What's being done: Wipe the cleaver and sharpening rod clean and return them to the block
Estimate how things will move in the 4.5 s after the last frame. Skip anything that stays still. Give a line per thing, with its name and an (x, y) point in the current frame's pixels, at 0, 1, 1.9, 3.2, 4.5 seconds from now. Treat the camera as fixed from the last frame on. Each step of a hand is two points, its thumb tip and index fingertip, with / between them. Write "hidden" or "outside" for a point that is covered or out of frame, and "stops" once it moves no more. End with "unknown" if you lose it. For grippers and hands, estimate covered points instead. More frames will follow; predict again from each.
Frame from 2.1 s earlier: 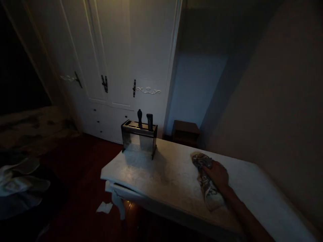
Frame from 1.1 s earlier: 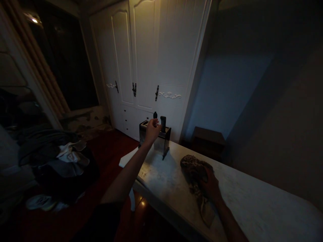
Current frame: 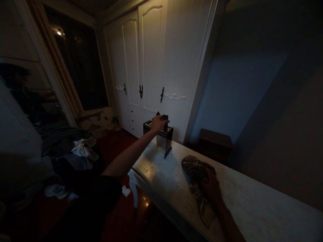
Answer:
black-handled steel cleaver: (164, 132) (182, 105) (213, 161) (219, 172) (215, 157)
brown patterned cloth: (198, 183) (197, 182) (207, 191) (213, 196) (209, 186)
left hand: (169, 121)/(166, 121) (188, 81)/(182, 83) (196, 155)/(190, 151) (212, 191)/(205, 190) (207, 177)/(208, 174)
right hand: (199, 176)/(203, 167) (200, 174)/(205, 167) (225, 177)/(222, 173) (232, 178)/(229, 176) (207, 168)/(211, 156)

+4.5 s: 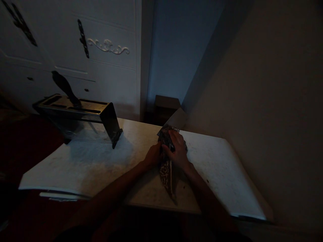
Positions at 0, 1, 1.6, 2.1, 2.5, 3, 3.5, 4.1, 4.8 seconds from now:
black-handled steel cleaver: (171, 128) (166, 137) (168, 138) (168, 136) (167, 133) (173, 141) (171, 138) (169, 134) (169, 132)
brown patterned cloth: (168, 165) (171, 166) (174, 157) (173, 155) (178, 154) (183, 159) (184, 158) (179, 157) (169, 159)
left hand: (165, 151)/(165, 147) (159, 152)/(158, 149) (159, 153)/(156, 150) (158, 151)/(156, 150) (158, 149)/(156, 149) (158, 155)/(159, 152) (158, 152)/(158, 151) (159, 150)/(157, 150) (160, 151)/(160, 145)
right hand: (164, 145)/(167, 131) (170, 144)/(173, 129) (182, 139)/(189, 127) (181, 139)/(188, 128) (191, 137)/(191, 132) (197, 139)/(196, 134) (195, 139)/(193, 136) (188, 138)/(187, 134) (177, 140)/(180, 134)

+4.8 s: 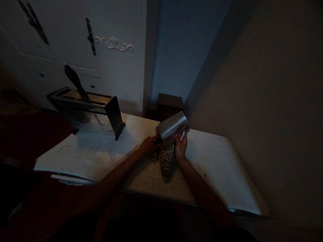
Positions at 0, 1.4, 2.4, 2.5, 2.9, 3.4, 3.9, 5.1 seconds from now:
black-handled steel cleaver: (169, 127) (166, 121) (168, 124) (168, 123) (165, 122) (173, 128) (176, 129) (177, 127)
brown patterned cloth: (168, 153) (162, 157) (161, 164) (160, 164) (162, 159) (161, 164) (163, 164) (164, 160)
right hand: (177, 134)/(180, 130) (170, 138)/(176, 129) (165, 143)/(163, 138) (166, 142)/(163, 138) (169, 137)/(169, 136) (162, 143)/(162, 139) (165, 137)/(169, 138) (170, 139)/(168, 130)

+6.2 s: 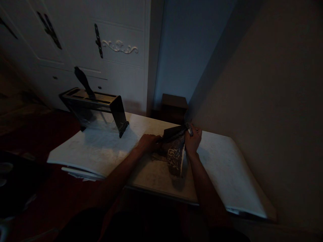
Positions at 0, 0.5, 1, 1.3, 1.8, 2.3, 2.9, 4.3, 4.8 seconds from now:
black-handled steel cleaver: (172, 133) (173, 130) (173, 128) (172, 131) (172, 133) (171, 128) (171, 125) (163, 119) (169, 122)
brown patterned cloth: (175, 154) (178, 153) (178, 152) (179, 152) (178, 154) (178, 152) (169, 160) (168, 160) (166, 164)
left hand: (160, 144)/(159, 140) (160, 142)/(159, 138) (161, 141)/(160, 139) (159, 143)/(158, 143) (158, 145)/(156, 145) (161, 141)/(159, 141) (165, 140)/(161, 142) (153, 126)/(158, 136) (158, 127)/(161, 139)
right hand: (188, 132)/(189, 124) (193, 132)/(193, 128) (192, 131)/(192, 129) (198, 132)/(197, 129) (195, 133)/(193, 130) (194, 132)/(192, 129) (174, 140)/(174, 134) (171, 140)/(171, 135) (169, 137)/(173, 136)

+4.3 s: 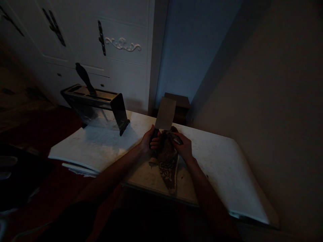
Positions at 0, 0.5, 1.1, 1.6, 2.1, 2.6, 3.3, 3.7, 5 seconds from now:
black-handled steel cleaver: (164, 118) (170, 122) (170, 124) (175, 124) (175, 125) (173, 129) (177, 129) (174, 130) (173, 136)
brown patterned cloth: (168, 160) (166, 164) (172, 156) (166, 163) (166, 163) (174, 156) (168, 162) (173, 158) (180, 155)
left hand: (154, 125)/(159, 135) (159, 127)/(162, 138) (157, 125)/(162, 139) (158, 128)/(162, 144) (159, 127)/(164, 142) (162, 129)/(163, 142) (162, 129)/(161, 145) (160, 128)/(162, 143) (165, 141)/(160, 147)
right hand: (171, 140)/(172, 134) (169, 137)/(174, 136) (187, 131)/(192, 132) (168, 142)/(165, 135) (171, 141)/(169, 137) (191, 130)/(195, 131) (174, 142)/(168, 132) (185, 135)/(184, 128) (193, 133)/(194, 126)

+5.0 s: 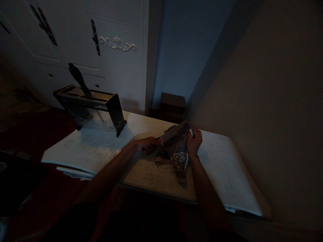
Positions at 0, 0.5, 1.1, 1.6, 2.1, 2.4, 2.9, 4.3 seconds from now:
black-handled steel cleaver: (171, 135) (170, 136) (171, 134) (168, 128) (169, 126) (169, 126) (169, 125) (166, 138)
brown patterned cloth: (177, 154) (176, 157) (177, 153) (172, 154) (169, 158) stops
left hand: (162, 140)/(158, 147) (164, 142)/(156, 146) (163, 140)/(156, 145) (161, 136)/(156, 142) (161, 137)/(156, 142) (162, 137)/(156, 142) (162, 137)/(156, 141) (151, 151)/(153, 145)
right hand: (190, 132)/(191, 126) (184, 133)/(186, 124) (191, 131)/(191, 128) (183, 131)/(184, 129) (178, 133)/(179, 132) (177, 133)/(178, 132) (178, 135)/(178, 132) (180, 132)/(179, 131)

